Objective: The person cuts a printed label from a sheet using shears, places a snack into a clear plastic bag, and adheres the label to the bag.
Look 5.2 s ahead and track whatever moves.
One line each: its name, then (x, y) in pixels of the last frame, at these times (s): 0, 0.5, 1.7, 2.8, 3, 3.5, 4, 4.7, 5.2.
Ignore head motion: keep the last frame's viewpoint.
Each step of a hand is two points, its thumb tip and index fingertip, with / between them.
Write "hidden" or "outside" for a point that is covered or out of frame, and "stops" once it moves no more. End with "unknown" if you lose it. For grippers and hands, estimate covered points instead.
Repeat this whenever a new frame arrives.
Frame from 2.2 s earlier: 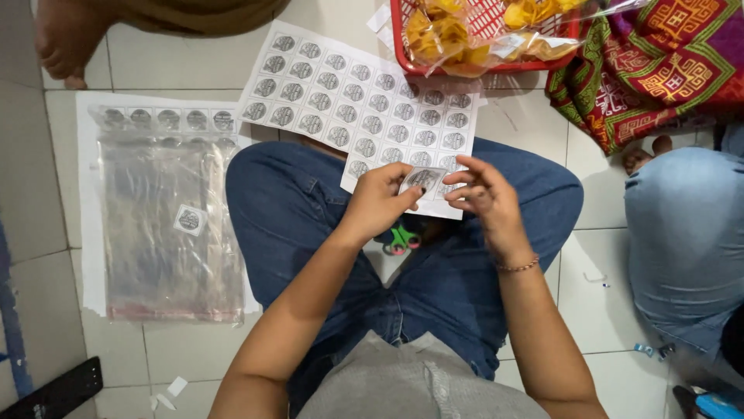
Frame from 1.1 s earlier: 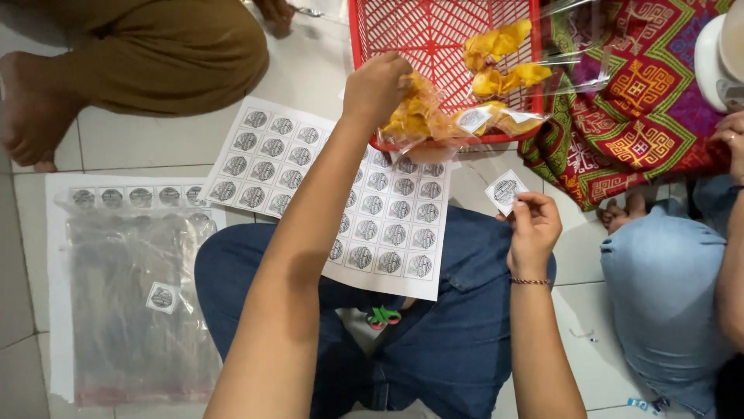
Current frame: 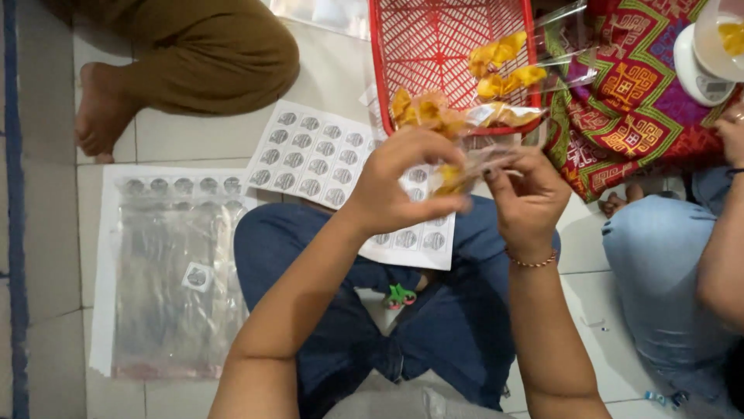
square printed logo label: (494, 161) (440, 207) (488, 256) (438, 251) (436, 250) (432, 251) (430, 255) (449, 244) (432, 260)
clear bag of yellow chips: (459, 175) (416, 238) (417, 249) (412, 251) (411, 250) (407, 250) (410, 251) (416, 242) (400, 254)
left hand: (469, 206)/(463, 164) (410, 272)/(416, 217) (391, 248)/(382, 219) (402, 236)/(397, 219) (401, 236)/(396, 219) (402, 238)/(399, 221) (399, 236)/(407, 224) (363, 240)/(356, 196) (377, 239)/(379, 219)
right hand: (486, 165)/(494, 163) (450, 229)/(449, 214) (508, 262)/(507, 248) (461, 251)/(445, 241) (454, 254)/(442, 242) (457, 255)/(450, 240) (456, 256)/(450, 246) (474, 250)/(472, 236) (460, 261)/(446, 247)

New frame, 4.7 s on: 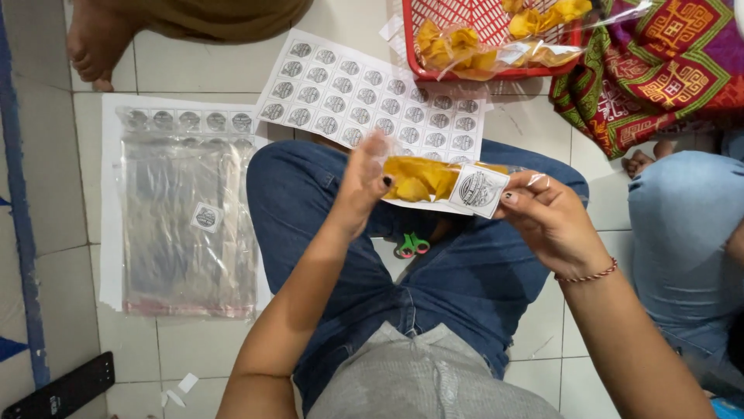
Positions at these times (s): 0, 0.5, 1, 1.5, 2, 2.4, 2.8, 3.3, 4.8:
square printed logo label: (478, 190) (461, 204) (465, 205) (461, 199) (460, 201) (464, 201) (456, 201) (437, 221) (444, 216)
clear bag of yellow chips: (444, 184) (430, 194) (429, 196) (432, 191) (431, 195) (435, 199) (430, 197) (432, 221) (443, 217)
left hand: (388, 179)/(379, 135) (402, 180)/(403, 161) (402, 190)/(404, 169) (409, 183)/(411, 162) (413, 188)/(417, 164) (414, 195)/(421, 175) (391, 189)/(412, 175) (434, 224)/(450, 198) (427, 208)/(444, 186)
right hand: (505, 196)/(503, 182) (492, 204)/(477, 191) (485, 213)/(482, 190) (499, 206)/(491, 188) (495, 203)/(488, 192) (492, 205)/(494, 187) (488, 202)/(483, 186) (466, 209)/(448, 197) (511, 161)/(510, 156)

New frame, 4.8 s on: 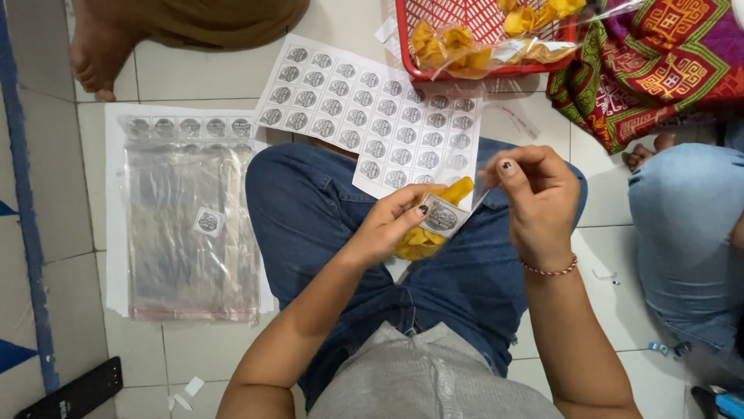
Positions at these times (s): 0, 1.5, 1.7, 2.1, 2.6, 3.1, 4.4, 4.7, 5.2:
clear bag of yellow chips: (441, 218) (478, 198) hidden hidden hidden (473, 179) hidden hidden hidden
left hand: (424, 209)/(442, 187) (469, 186)/(481, 189) (471, 184)/(469, 196) (467, 198)/(460, 201) (472, 184)/(466, 190) (473, 193)/(484, 190) (463, 183)/(462, 196) (476, 188)/(467, 204) (479, 199)/(479, 193)
right hand: (507, 161)/(505, 156) (484, 215)/(476, 199) (483, 215)/(474, 201) (469, 217)/(458, 202) (470, 211)/(460, 203) (483, 202)/(485, 189) (474, 212)/(471, 194) (475, 211)/(474, 198) (480, 211)/(481, 201)

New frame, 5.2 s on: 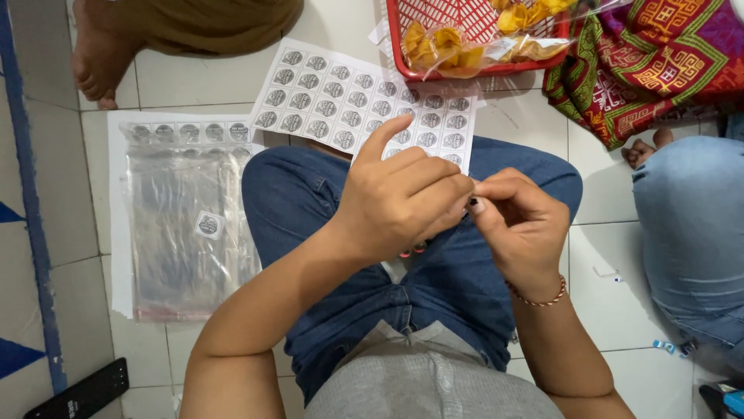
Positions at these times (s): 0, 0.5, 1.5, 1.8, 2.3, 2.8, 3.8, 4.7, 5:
clear bag of yellow chips: hidden hidden (425, 204) (426, 198) (427, 192) (425, 193) (439, 190) (461, 185) (461, 182)
thin clear peel-off strip: hidden hidden hidden hidden (412, 170) (386, 156) (322, 120) hidden hidden
left hand: (467, 191)/(467, 184) (468, 185)/(463, 184) (446, 185)/(445, 188) (435, 185)/(435, 187) (398, 162)/(401, 163) (359, 147)/(362, 147) (283, 115)/(286, 114) (361, 146)/(351, 112) (428, 182)/(439, 126)
right hand: (473, 205)/(473, 195) (470, 205)/(470, 197) (456, 204)/(459, 196) (456, 203)/(458, 195) (463, 189)/(461, 187) (468, 185)/(466, 185) (498, 171)/(497, 172) (530, 167)/(530, 163) (533, 165)/(527, 166)

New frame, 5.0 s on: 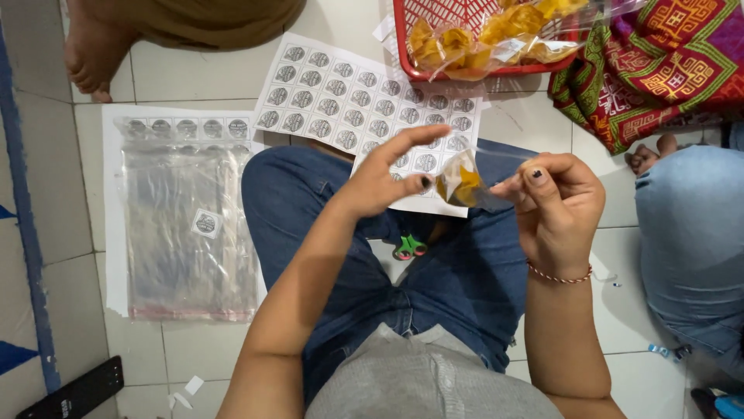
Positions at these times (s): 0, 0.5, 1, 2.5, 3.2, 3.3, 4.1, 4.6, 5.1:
square printed logo label: hidden (439, 207) (440, 201) (435, 208) (430, 205) (429, 207) (430, 196) (434, 190) (438, 178)
clear bag of yellow chips: (465, 183) (444, 197) (438, 196) (433, 208) (429, 208) (428, 209) (429, 199) (434, 191) (441, 177)
left hand: (434, 183)/(445, 125) (438, 174)/(442, 165) (439, 182)/(430, 138) (426, 171)/(439, 163) (421, 169)/(430, 161) (411, 164)/(424, 158) (402, 166)/(420, 184) (412, 163)/(439, 181) (441, 175)/(391, 148)
right hand: (539, 167)/(532, 168) (565, 166)/(535, 136) (461, 189)/(460, 163) (477, 176)/(472, 165) (469, 169)/(472, 165) (471, 171)/(474, 165) (467, 182)/(456, 147) (460, 185)/(461, 169) (462, 180)/(466, 158)

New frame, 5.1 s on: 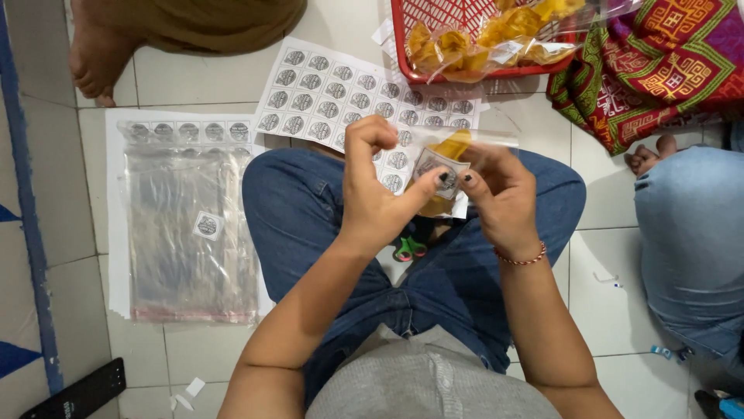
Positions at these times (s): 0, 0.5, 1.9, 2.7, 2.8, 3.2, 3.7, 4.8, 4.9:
square printed logo label: (439, 175) (448, 166) (450, 171) (448, 169) (447, 167) (443, 168) (445, 164) (447, 151) (444, 151)
left hand: (443, 171)/(393, 144) (427, 175)/(424, 180) (420, 186)/(412, 186) (416, 179)/(408, 176) (416, 178)/(411, 177) (411, 177)/(404, 177) (409, 176)/(400, 145) (411, 174)/(414, 158) (409, 174)/(410, 158)
right hand: (463, 177)/(468, 155) (473, 169)/(475, 148) (486, 156)/(470, 142) (489, 154)/(467, 137) (506, 142)/(467, 130) (471, 187)/(464, 138) (465, 179)/(465, 140) (464, 165)/(462, 136) (471, 162)/(466, 139)

